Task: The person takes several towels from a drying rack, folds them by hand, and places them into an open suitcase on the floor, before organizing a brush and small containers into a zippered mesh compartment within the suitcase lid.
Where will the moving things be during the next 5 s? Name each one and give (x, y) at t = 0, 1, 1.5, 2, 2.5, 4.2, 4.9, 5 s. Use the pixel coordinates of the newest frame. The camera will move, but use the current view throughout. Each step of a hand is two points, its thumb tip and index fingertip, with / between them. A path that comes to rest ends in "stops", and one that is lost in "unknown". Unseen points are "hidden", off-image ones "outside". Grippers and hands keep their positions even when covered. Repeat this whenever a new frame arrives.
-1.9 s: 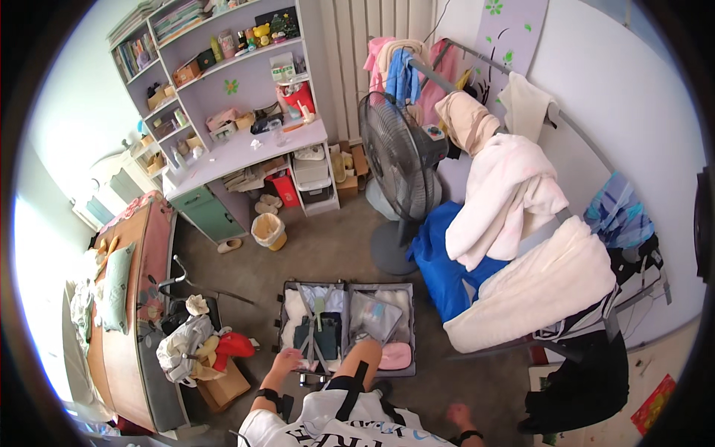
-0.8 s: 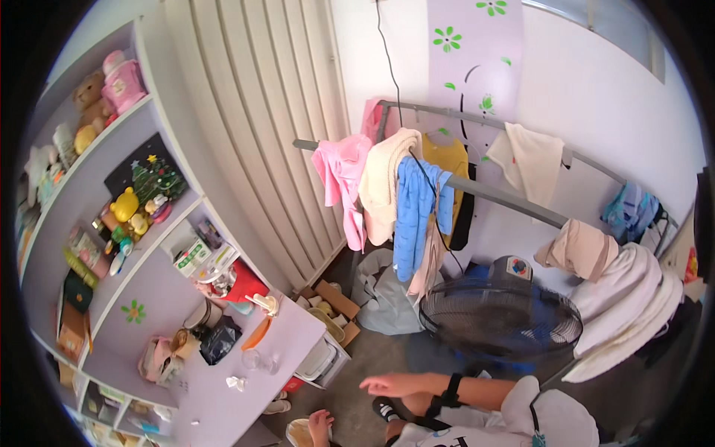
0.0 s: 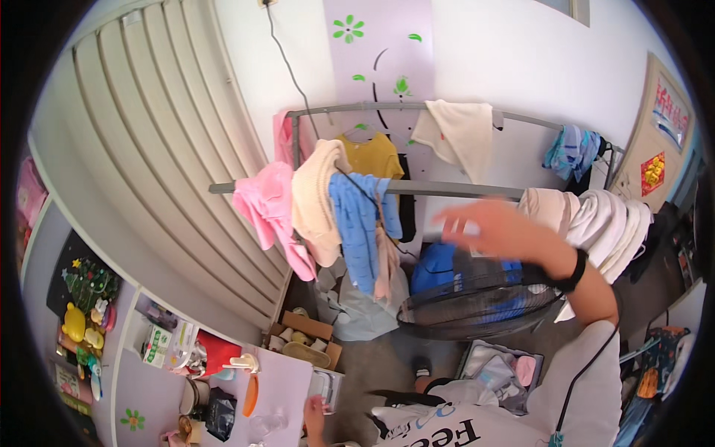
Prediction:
small grey sock: (497, 120) (497, 120) (497, 120) (497, 120) (497, 120) (497, 120) (521, 99) (512, 106)
left hand: (317, 398)/(320, 398) (314, 408)/(313, 405) (324, 400)/(324, 398) (326, 398)/(326, 395) (336, 400)/(335, 397) (341, 395)/(339, 391) stops
right hand: (453, 236)/(443, 224) (481, 146)/(476, 134) (473, 124)/(471, 121) (472, 96)/(465, 95) (464, 144)/(458, 136) (501, 115)/(498, 110) (511, 114)/(508, 112) (514, 113)/(512, 112)

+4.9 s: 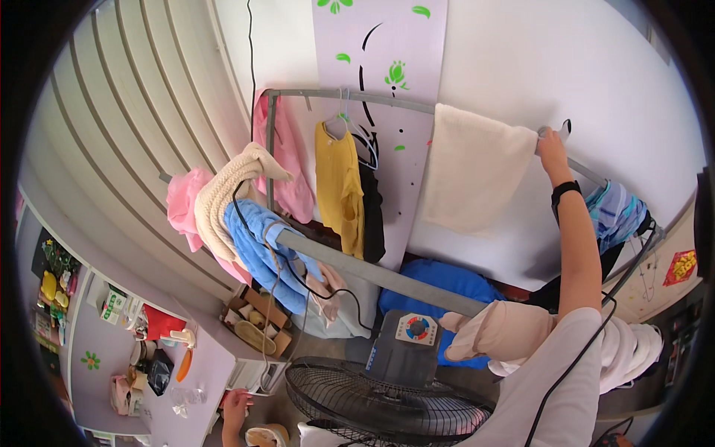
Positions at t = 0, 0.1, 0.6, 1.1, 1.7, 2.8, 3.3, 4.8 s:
white ribbed towel: (475, 168) (475, 168) (475, 168) (475, 168) (475, 168) (483, 127) hidden outside
small grey sock: (563, 131) (548, 136) (563, 134) (562, 142) (543, 162) stops
left hand: (244, 397)/(247, 394) (244, 398)/(246, 395) (243, 401)/(245, 397) (245, 407)/(246, 402) (246, 410)/(248, 406) (250, 371)/(252, 366) (243, 343)/(249, 341) outside/(348, 444)
right hand: (545, 144)/(542, 142) (549, 145)/(547, 142) (570, 134)/(571, 127) (577, 141)/(577, 137) (557, 155)/(560, 151) (520, 62)/(526, 41) unknown

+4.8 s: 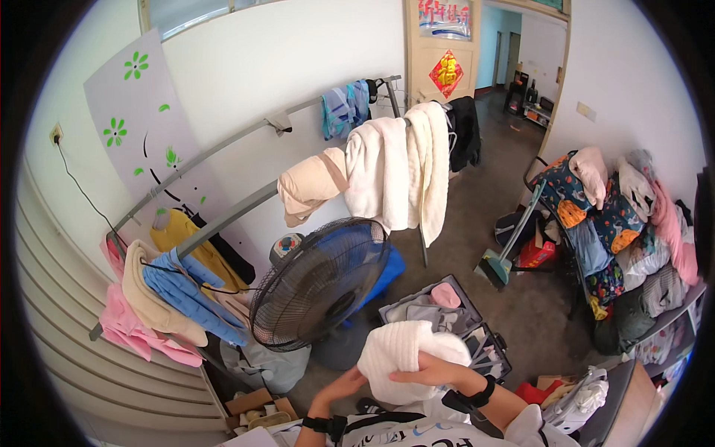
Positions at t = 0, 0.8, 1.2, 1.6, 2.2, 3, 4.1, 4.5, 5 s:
white ribbed towel: (404, 358) (379, 363) (380, 388) (376, 393) (338, 419) (282, 388) (282, 397) (285, 403) (266, 384)
left hand: (369, 374)/(371, 361) (340, 385)/(323, 365) (315, 399)/(303, 388) (302, 418)/(281, 409) outside (225, 416)/(221, 412) (234, 423)/(222, 407) (224, 419)/(220, 411) (244, 403)/(245, 399)
right hand: (394, 378)/(383, 351) (427, 362)/(413, 343) (429, 354)/(417, 348) (420, 341)/(410, 321) (348, 365)/(335, 349) (306, 357)/(303, 356) (321, 387)/(314, 374) (312, 382)/(316, 372) (254, 405)/(258, 399)

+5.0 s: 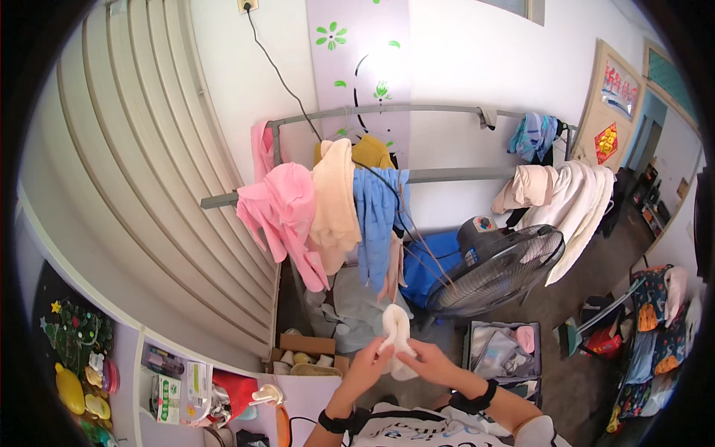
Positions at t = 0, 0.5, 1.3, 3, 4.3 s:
white ribbed towel: (397, 339) (362, 332) (322, 262) (299, 225) (364, 207)
peach knitted towel: (333, 203) (333, 203) (323, 159) (558, 143) (630, 242)
left hand: (386, 349)/(382, 345) (361, 334)/(346, 322) (307, 222)/(279, 194) (269, 186)/(264, 181) (363, 178)/(354, 151)
right hand: (403, 355)/(404, 350) (375, 228)/(368, 211) (315, 132)/(313, 129) (625, 79)/(617, 73) unknown

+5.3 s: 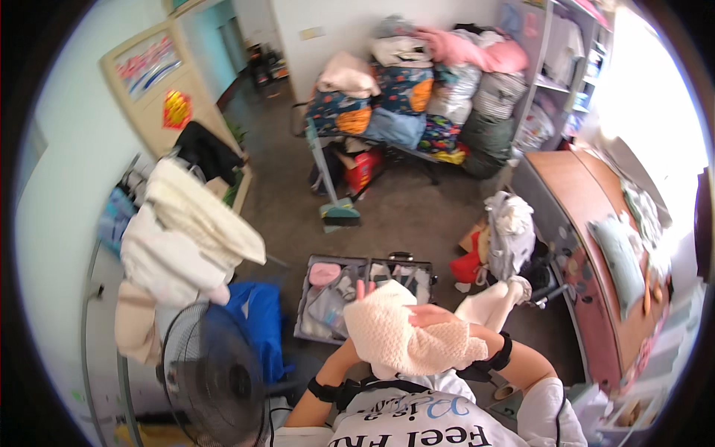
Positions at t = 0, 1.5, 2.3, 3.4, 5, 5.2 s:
peach knitted towel: (408, 333) (467, 237) (449, 194) (412, 100) (537, 127) (531, 134)
left hand: (401, 340)/(399, 300) (467, 203)/(472, 195) (349, 180)/(356, 165) (375, 95)/(377, 97) (535, 109)/(540, 116) (536, 115)/(540, 121)
right hand: (423, 342)/(399, 315) (458, 245)/(479, 209) (507, 186)/(496, 178) (456, 96)/(450, 99) (545, 148)/(549, 155) (544, 155)/(542, 158)

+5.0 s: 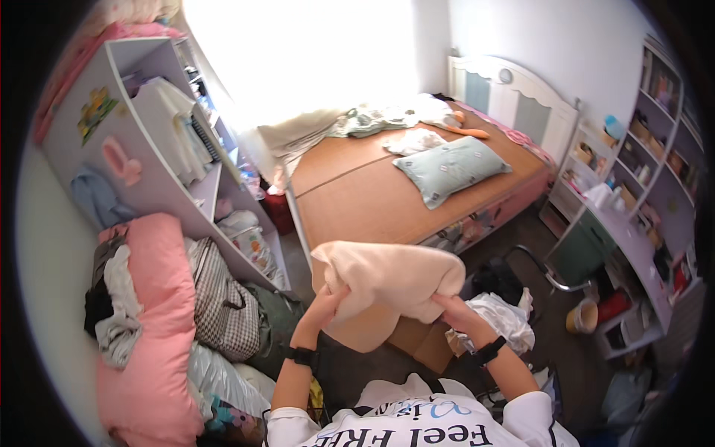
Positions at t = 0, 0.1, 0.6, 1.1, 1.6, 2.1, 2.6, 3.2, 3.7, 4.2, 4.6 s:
peach knitted towel: (382, 288) (393, 302) (418, 337) (448, 373) (501, 439) outside outside (623, 432) (631, 423) hidden (604, 444)
left hand: (337, 279)/(342, 269) (344, 278)/(349, 272) (359, 301)/(367, 297) (385, 284)/(386, 278) (469, 322)/(472, 313) (561, 387)/(565, 378) (635, 332)/(632, 339) (659, 286)/(658, 290) (671, 261)/(671, 266) (671, 303)/(677, 294) (630, 361)/(636, 348)
right hand: (444, 285)/(439, 275) (453, 287)/(444, 289) (507, 321)/(497, 324) (549, 407)/(540, 397) outside unknown

